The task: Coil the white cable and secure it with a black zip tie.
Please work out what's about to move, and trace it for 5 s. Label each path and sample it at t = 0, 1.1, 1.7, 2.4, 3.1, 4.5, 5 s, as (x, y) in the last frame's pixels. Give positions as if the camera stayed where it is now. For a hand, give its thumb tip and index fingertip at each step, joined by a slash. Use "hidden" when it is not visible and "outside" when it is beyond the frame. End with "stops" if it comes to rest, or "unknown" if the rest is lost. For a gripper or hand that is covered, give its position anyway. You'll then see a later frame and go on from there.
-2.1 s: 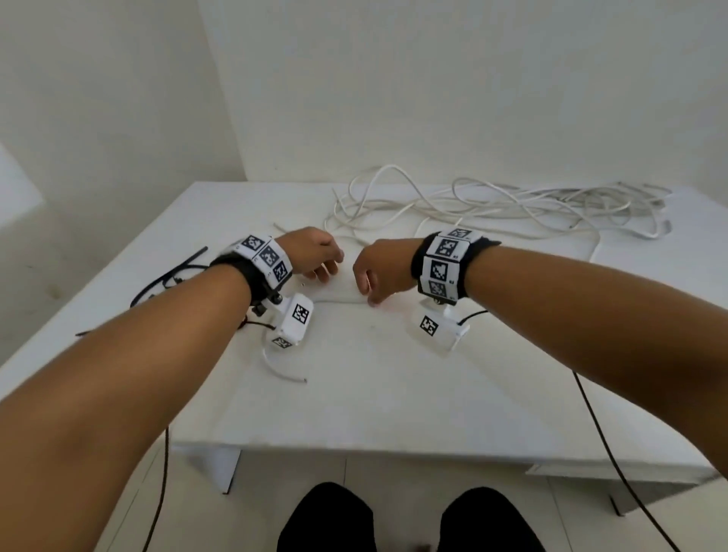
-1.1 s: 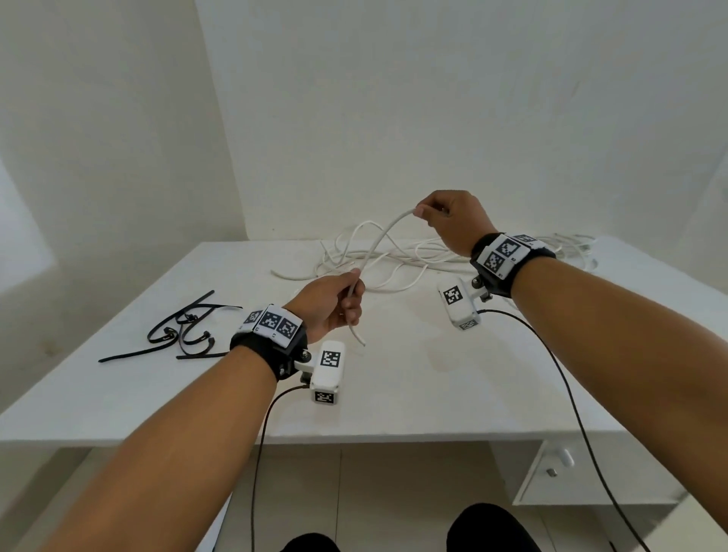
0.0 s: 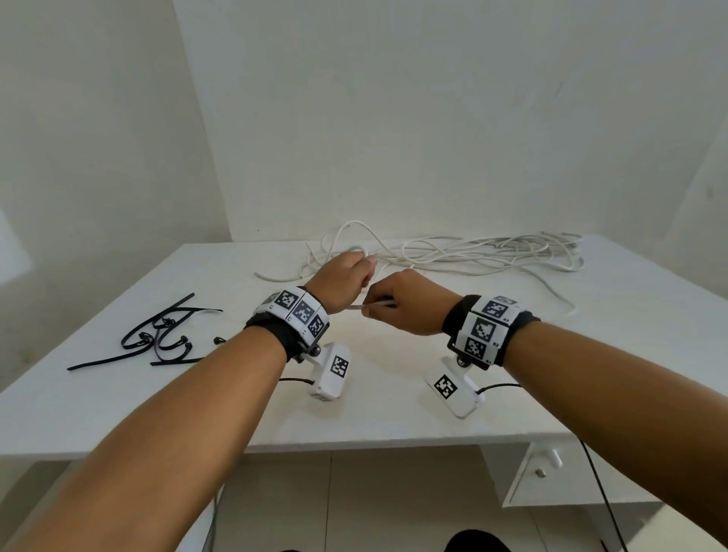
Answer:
white cable: (359, 305) (386, 238) (360, 276) (393, 276) (405, 238) (391, 273) (394, 253)
left hand: (373, 256)/(364, 281) (376, 230)/(369, 262) (360, 219)/(364, 239) (385, 268)/(386, 285) (395, 217)/(386, 260) (382, 264)/(377, 294) (385, 235)/(385, 258)
right hand: (364, 307)/(368, 314) (387, 235)/(388, 252) (362, 280)/(356, 299) (387, 280)/(389, 281) (404, 224)/(407, 235) (398, 271)/(403, 268) (400, 236)/(402, 253)

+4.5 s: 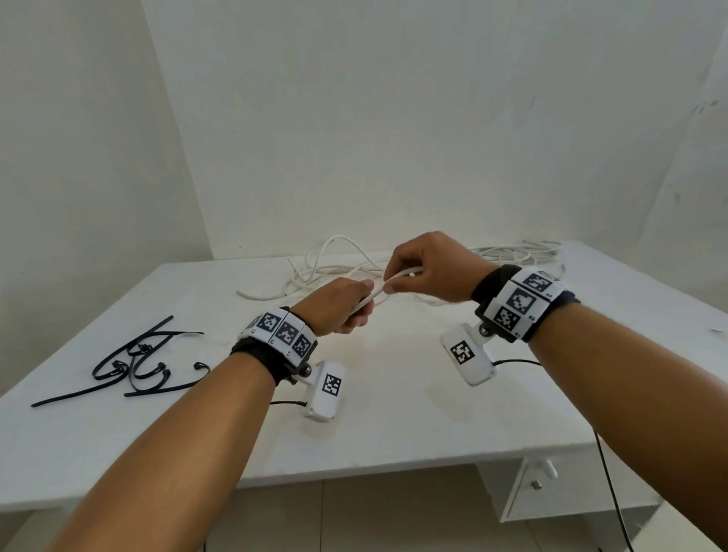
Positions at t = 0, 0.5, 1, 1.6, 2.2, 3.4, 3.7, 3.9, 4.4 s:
white cable: (378, 289) (380, 268) (362, 250) (337, 261) (370, 305) (380, 308) (383, 262) (375, 257) (311, 220)
left hand: (368, 280)/(364, 310) (370, 250)/(371, 275) (354, 220)/(375, 233) (315, 228)/(330, 223) (371, 280)/(363, 307) (375, 291)/(348, 310) (383, 235)/(401, 258) (362, 227)/(381, 234) (284, 195)/(297, 196)
right hand: (385, 287)/(389, 283) (385, 251)/(388, 268) (377, 264)/(374, 293) (361, 312)/(362, 310) (373, 314)/(369, 325) (403, 271)/(404, 280) (403, 291)/(397, 301) (377, 304)/(385, 306) (385, 271)/(385, 289)

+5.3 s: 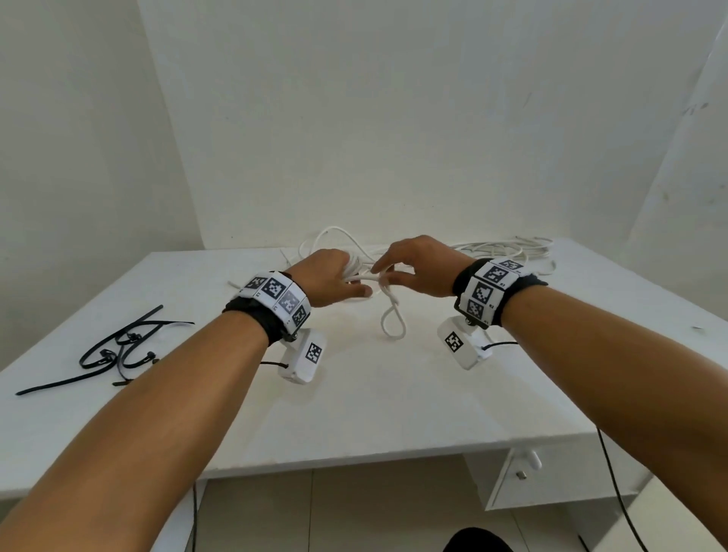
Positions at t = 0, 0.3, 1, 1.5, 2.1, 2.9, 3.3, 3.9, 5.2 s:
white cable: (362, 274) (344, 267) (306, 266) (336, 269) (341, 293) (333, 224) (336, 243) (369, 275) (357, 280)
left hand: (370, 289)/(344, 282) (346, 277)/(316, 282) (284, 263)/(266, 284) (332, 272)/(317, 296) (345, 281)/(321, 297) (343, 217)/(346, 231) (351, 248)/(340, 270) (365, 239)/(344, 276) (359, 258)/(352, 289)
right hand: (379, 277)/(373, 272) (406, 256)/(404, 261) (453, 276)/(468, 299) (401, 233)/(384, 258) (365, 266)/(363, 266) (346, 282)/(347, 293) (347, 298)/(351, 303) (383, 237)/(382, 242) (356, 284)/(364, 281)

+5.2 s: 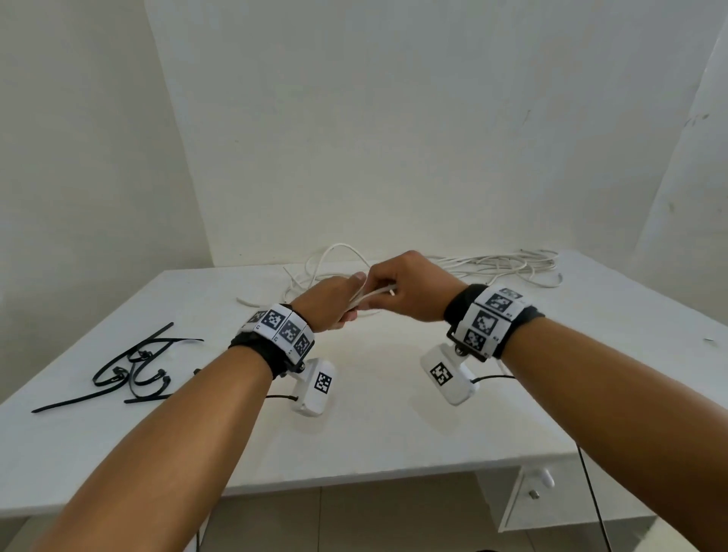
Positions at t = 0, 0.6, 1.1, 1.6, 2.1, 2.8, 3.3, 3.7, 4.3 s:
white cable: (362, 296) (376, 260) (360, 240) (359, 253) (359, 271) (345, 303) (342, 267) (344, 265) (318, 320)
left hand: (364, 274)/(358, 305) (357, 220)/(354, 262) (329, 190)/(344, 242) (365, 211)/(347, 249) (349, 235)/(339, 281) (346, 249)/(342, 288) (316, 247)/(334, 260) (317, 254)/(338, 265) (329, 253)/(325, 286)
right hand: (362, 300)/(369, 297) (389, 252)/(386, 277) (370, 254)/(366, 270) (373, 253)/(372, 276) (372, 264)/(375, 279) (379, 270)/(382, 275) (363, 266)/(360, 251) (349, 270)/(362, 271) (321, 302)/(326, 299)

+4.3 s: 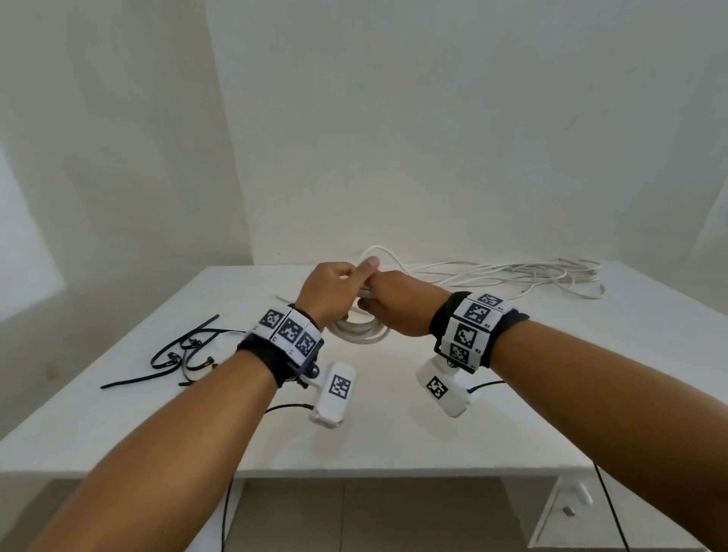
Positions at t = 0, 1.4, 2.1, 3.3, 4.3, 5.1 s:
white cable: (359, 319) (151, 334) (336, 304) (396, 320) (394, 327) (398, 322)
translucent white zip tie: hidden (254, 340) (360, 279) hidden (393, 297) (404, 292)
left hand: (374, 255)/(368, 286) (135, 303)/(131, 319) (327, 272)/(319, 287) (388, 297)/(384, 306) (393, 292)/(391, 304) (395, 286)/(395, 300)
right hand: (363, 301)/(367, 298) (243, 341)/(253, 333) (362, 284)/(362, 285) (409, 286)/(396, 293) (398, 293)/(399, 292) (411, 280)/(413, 277)

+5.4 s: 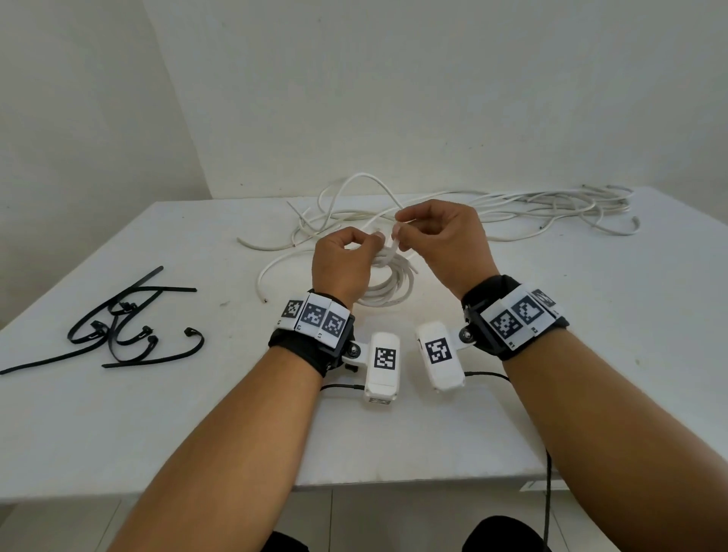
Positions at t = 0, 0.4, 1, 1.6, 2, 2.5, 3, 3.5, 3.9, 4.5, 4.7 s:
white cable: (384, 279) (382, 281) (382, 280) (384, 267) (386, 265) (389, 272) (396, 282) (367, 287) (326, 295) (267, 294) (225, 283)
translucent white zip tie: (390, 241) (383, 240) (387, 238) (400, 237) (394, 234) (394, 236) (401, 235) (362, 242) (330, 248) (267, 256) (222, 249)
left hand: (380, 231)/(377, 250) (380, 236)/(379, 251) (385, 236)/(387, 247) (399, 232)/(397, 244) (395, 227)/(393, 234) (392, 231)/(397, 235) (395, 235)/(407, 239) (348, 238)/(366, 247) (337, 281)/(335, 262) (271, 275)/(260, 274) (208, 247)/(219, 260)
right hand: (395, 227)/(400, 220) (389, 239)/(383, 231) (394, 238)/(386, 230) (403, 231)/(410, 230) (399, 235)/(404, 233) (393, 223)/(396, 222) (400, 211)/(405, 223) (356, 219)/(364, 245) (324, 228)/(331, 250) (326, 251)/(312, 269) (326, 300)/(345, 294)

